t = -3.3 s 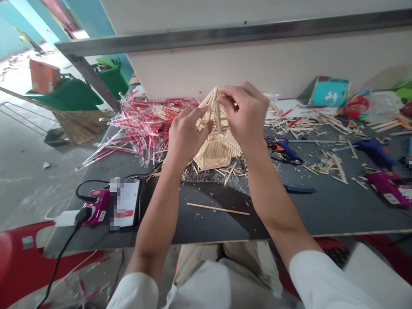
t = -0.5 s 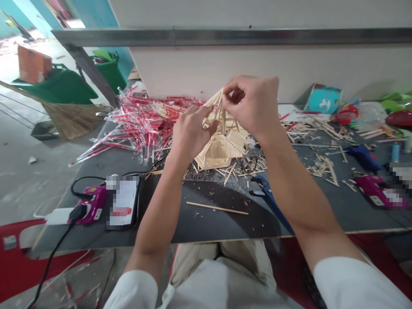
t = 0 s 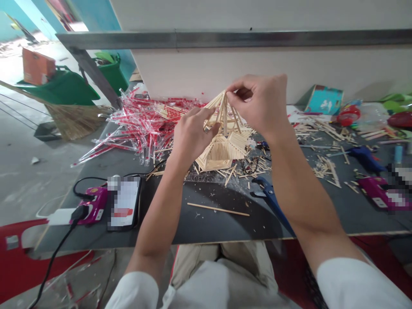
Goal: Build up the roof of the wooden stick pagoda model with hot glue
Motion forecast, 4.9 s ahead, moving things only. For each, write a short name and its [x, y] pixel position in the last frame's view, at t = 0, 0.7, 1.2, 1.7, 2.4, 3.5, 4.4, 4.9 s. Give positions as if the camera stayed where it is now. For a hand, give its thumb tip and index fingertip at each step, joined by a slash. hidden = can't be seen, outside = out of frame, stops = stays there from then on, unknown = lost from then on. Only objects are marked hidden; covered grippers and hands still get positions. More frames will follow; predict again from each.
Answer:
left hand: [214, 124]/[217, 113] [214, 124]/[215, 113] [214, 123]/[214, 112] [215, 124]/[216, 114] [214, 124]/[215, 110] [216, 124]/[216, 109] [203, 131]/[203, 124] [207, 137]/[205, 130]
right hand: [230, 95]/[224, 97] [226, 102]/[227, 108] [235, 97]/[236, 103] [234, 93]/[234, 89] [224, 110]/[224, 112] [261, 128]/[256, 131] [280, 165]/[274, 165] [261, 179]/[249, 177]

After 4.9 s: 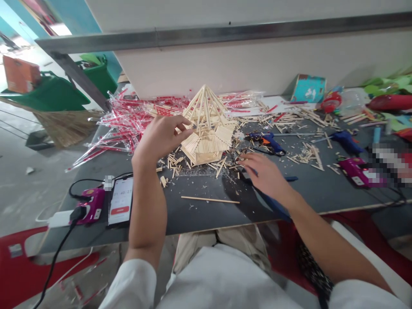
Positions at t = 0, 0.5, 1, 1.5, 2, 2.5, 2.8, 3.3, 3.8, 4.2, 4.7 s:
long thin wooden stick: [210, 199] [209, 202] [209, 199] [227, 156] [205, 145] [206, 134] [207, 133] [206, 129] [206, 124] stops
left hand: [192, 131]/[190, 126] [186, 130]/[191, 127] [188, 131]/[192, 127] [203, 123]/[207, 130] [210, 131]/[208, 140] [211, 129]/[208, 140] [211, 126]/[208, 138] [206, 127]/[207, 141] [205, 128]/[207, 139] [204, 128]/[207, 139] [207, 131]/[206, 134]
right hand: [247, 167]/[237, 167] [218, 201]/[221, 203] [218, 201]/[216, 199] [225, 162]/[231, 167] [217, 140]/[220, 142] [217, 103]/[218, 105] [216, 112]/[218, 110] [210, 117]/[213, 114] [207, 118]/[213, 114] stops

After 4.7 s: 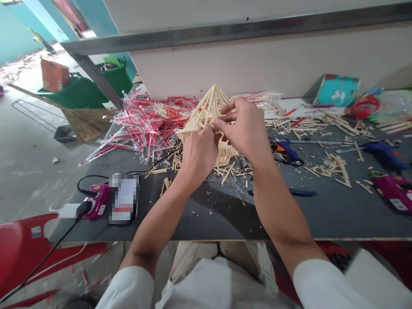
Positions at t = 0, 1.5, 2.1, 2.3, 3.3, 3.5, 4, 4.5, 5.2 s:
left hand: [214, 135]/[213, 138] [214, 135]/[213, 143] [214, 136]/[213, 144] [214, 137]/[213, 143] [214, 136]/[214, 143] [215, 136]/[214, 144] [216, 134]/[214, 146] [215, 135]/[212, 147] [208, 137]/[209, 144]
right hand: [216, 124]/[223, 116] [216, 122]/[221, 120] [216, 121]/[221, 120] [216, 122]/[219, 120] [216, 121]/[220, 120] [216, 121]/[220, 120] [224, 109]/[233, 107] [221, 118]/[226, 108] [219, 113]/[222, 107]

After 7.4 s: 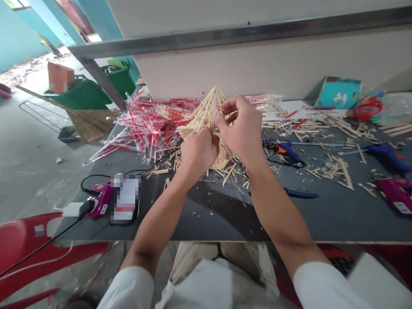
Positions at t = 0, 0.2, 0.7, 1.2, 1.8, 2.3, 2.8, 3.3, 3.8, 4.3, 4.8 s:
long thin wooden stick: [211, 127] [211, 127] [211, 127] [207, 155] [219, 179] [218, 182] [218, 183] [220, 179] stops
blue cutting pliers: [296, 194] [296, 194] [296, 194] [296, 194] [296, 194] [296, 194] [296, 194] [296, 194] [267, 195] [278, 198] [239, 200]
left hand: [211, 136]/[209, 143] [211, 136]/[209, 143] [210, 134]/[208, 143] [207, 161]/[202, 168] [216, 187]/[214, 186] [217, 186]/[214, 188] [215, 184]/[214, 188] [213, 181]/[214, 180] [207, 183]/[215, 182] stops
right hand: [219, 116]/[222, 110] [219, 117]/[222, 110] [221, 113]/[226, 109] [231, 144]/[235, 135] [224, 180]/[221, 182] [225, 181]/[221, 181] [225, 181]/[221, 182] [231, 175]/[227, 177] [267, 192]/[266, 182] [284, 208]/[290, 190] [242, 203]/[253, 218]

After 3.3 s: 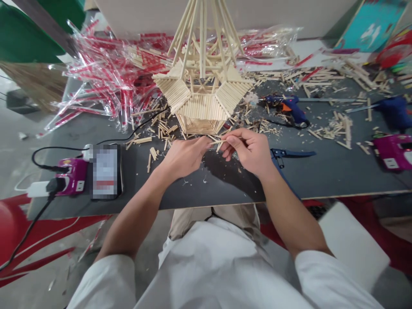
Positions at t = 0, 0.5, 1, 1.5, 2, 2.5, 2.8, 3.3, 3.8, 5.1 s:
long thin wooden stick: [213, 143] [213, 143] [212, 142] [212, 142] [213, 147] [213, 148] [214, 147] [211, 147] [210, 147] [210, 155]
blue cutting pliers: [277, 160] [269, 159] [277, 161] [238, 166] [227, 159] [224, 159] [223, 159] [221, 157] [224, 158] [235, 163]
left hand: [205, 146]/[206, 146] [199, 150]/[207, 148] [199, 149]/[204, 146] [199, 152]/[205, 149] [202, 154]/[207, 153] [203, 155]/[209, 151] [203, 155]/[208, 152] [202, 155]/[206, 151] [203, 153]/[207, 150] [209, 157]/[205, 160]
right hand: [227, 137]/[222, 140] [267, 155]/[267, 144] [282, 171]/[289, 152] [239, 169]/[249, 184] [231, 162]/[232, 177] [229, 163]/[226, 175] [229, 164]/[225, 174] [226, 163]/[226, 178] [226, 165]/[229, 178] [231, 173]/[245, 167]

